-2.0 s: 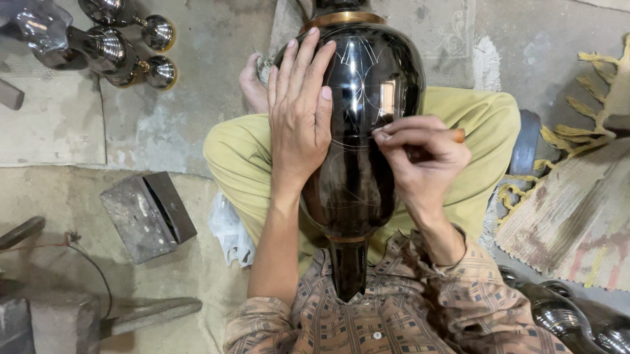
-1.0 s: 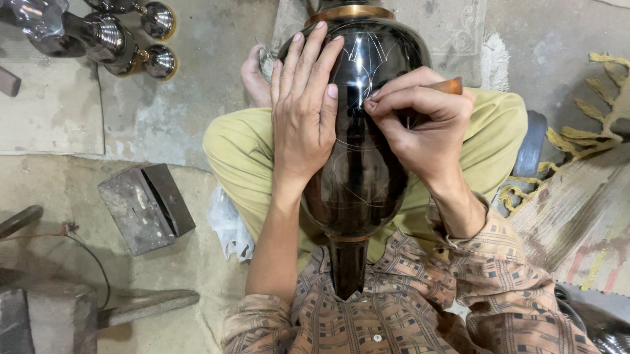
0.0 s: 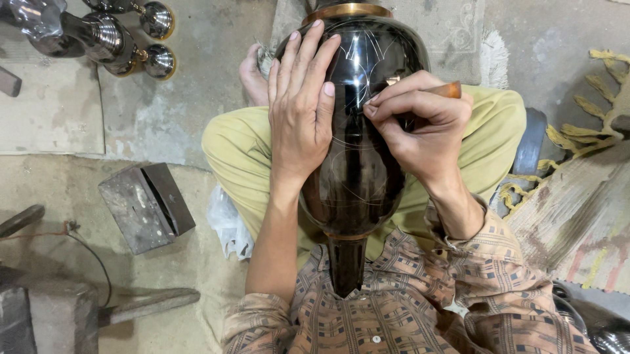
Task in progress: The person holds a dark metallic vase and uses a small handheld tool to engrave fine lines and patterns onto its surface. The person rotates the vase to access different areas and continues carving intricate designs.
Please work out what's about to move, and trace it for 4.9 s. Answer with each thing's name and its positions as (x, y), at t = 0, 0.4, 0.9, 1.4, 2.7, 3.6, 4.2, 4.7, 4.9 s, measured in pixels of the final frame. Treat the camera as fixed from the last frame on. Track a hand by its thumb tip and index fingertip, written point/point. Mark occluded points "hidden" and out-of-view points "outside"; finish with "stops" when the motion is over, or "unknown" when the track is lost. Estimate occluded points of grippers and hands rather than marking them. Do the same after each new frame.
engraving tool with orange wooden handle: (429, 95) (431, 102) (433, 112) (435, 117) (450, 120) (445, 127) (443, 131) (439, 139) (438, 139)
right hand: (375, 107)/(375, 112) (374, 115)/(377, 120) (380, 125)/(382, 130) (382, 129)/(385, 134) (396, 107)/(404, 113) (388, 117)/(398, 125) (387, 118)/(396, 127) (382, 127)/(390, 136) (381, 129)/(389, 138)

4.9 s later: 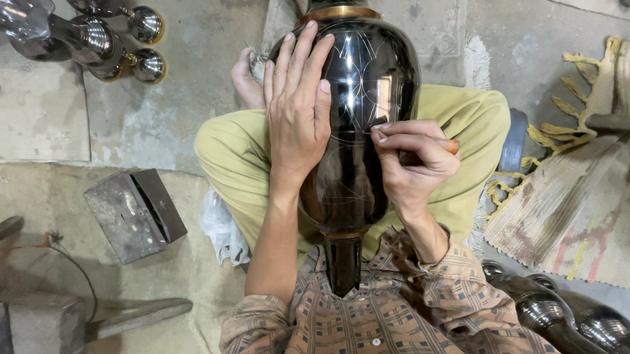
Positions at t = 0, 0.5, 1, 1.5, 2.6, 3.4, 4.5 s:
engraving tool with orange wooden handle: (429, 141) (473, 107) (461, 74) (448, 39) (412, 96) (411, 98) (424, 122)
left hand: (323, 82)/(327, 39) (322, 81)/(329, 40) (321, 91)/(279, 47) (269, 107)/(269, 66) (315, 58)/(298, 22) stops
right hand: (374, 131)/(383, 139) (473, 68)/(462, 61) (426, 38)/(397, 65) (405, 32)/(413, 28) (357, 108)/(357, 96) (359, 109)/(355, 104) (375, 138)/(370, 135)

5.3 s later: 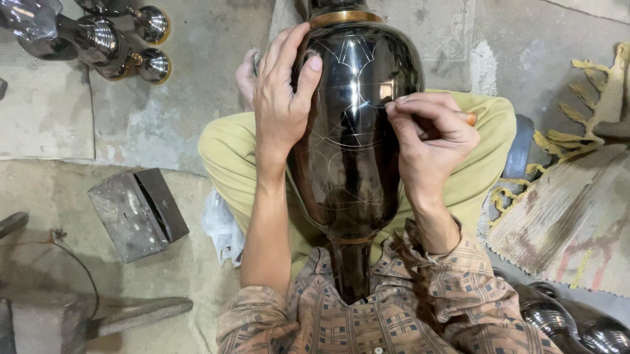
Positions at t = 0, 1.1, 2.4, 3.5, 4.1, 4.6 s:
engraving tool with orange wooden handle: (445, 114) (441, 124) (434, 145) (413, 93) (412, 95) (415, 99)
right hand: (392, 108)/(400, 107) (385, 118)/(392, 117) (379, 136)/(386, 137) (361, 104)/(359, 102) (360, 105)/(357, 103) (365, 113)/(360, 109)

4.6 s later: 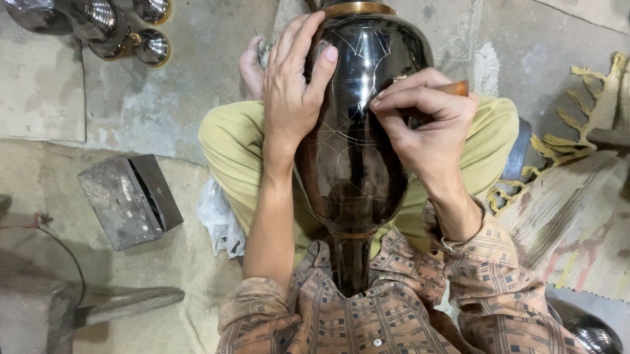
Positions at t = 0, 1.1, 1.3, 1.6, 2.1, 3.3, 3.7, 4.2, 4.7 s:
engraving tool with orange wooden handle: (436, 93) (446, 122) (447, 127) (462, 109) (461, 114) (456, 127) (457, 130) (452, 137) (448, 142)
right hand: (381, 105)/(379, 101) (396, 135)/(391, 131) (396, 132)/(395, 131) (405, 100)/(415, 102) (403, 104)/(412, 106) (399, 115)/(406, 118) (399, 118)/(407, 121) (394, 125)/(401, 130) (394, 134)/(396, 136)

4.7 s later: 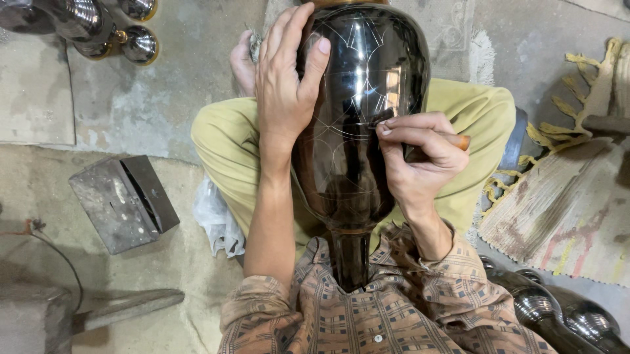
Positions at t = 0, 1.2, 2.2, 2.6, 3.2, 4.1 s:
large dark metallic vase with gold bands: (353, 117) (352, 138) (354, 128) (354, 128) (346, 130) (346, 127)
engraving tool with orange wooden handle: (438, 137) (465, 100) (451, 140) (456, 131) (399, 82) (405, 88)
left hand: (324, 44)/(307, 7) (258, 110)/(255, 54) (268, 48)/(250, 25) (321, 51)/(309, 8) (318, 53)/(304, 12) (318, 55)/(304, 12)
right hand: (384, 130)/(386, 132) (434, 94)/(438, 103) (413, 125)/(442, 97) (413, 132)/(435, 93) (347, 93)/(346, 72) (361, 103)/(350, 102)

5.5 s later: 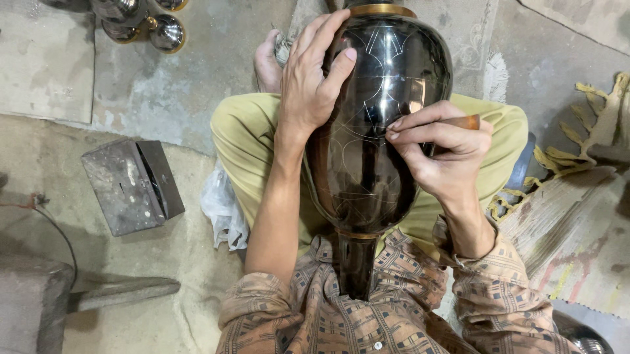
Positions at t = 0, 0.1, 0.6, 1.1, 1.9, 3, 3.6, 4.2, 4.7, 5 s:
engraving tool with orange wooden handle: (448, 125) (448, 127) (469, 112) (469, 114) (465, 122) (458, 130) (451, 139) (451, 141) (438, 76) (435, 76)
right hand: (399, 133)/(397, 136) (400, 135)/(398, 138) (414, 103)/(423, 105) (412, 102)/(421, 105) (407, 112)/(417, 115) (402, 121)/(409, 124) (397, 129)/(402, 133) (397, 133)/(404, 138) (389, 87)/(387, 84) (383, 86)/(381, 83)

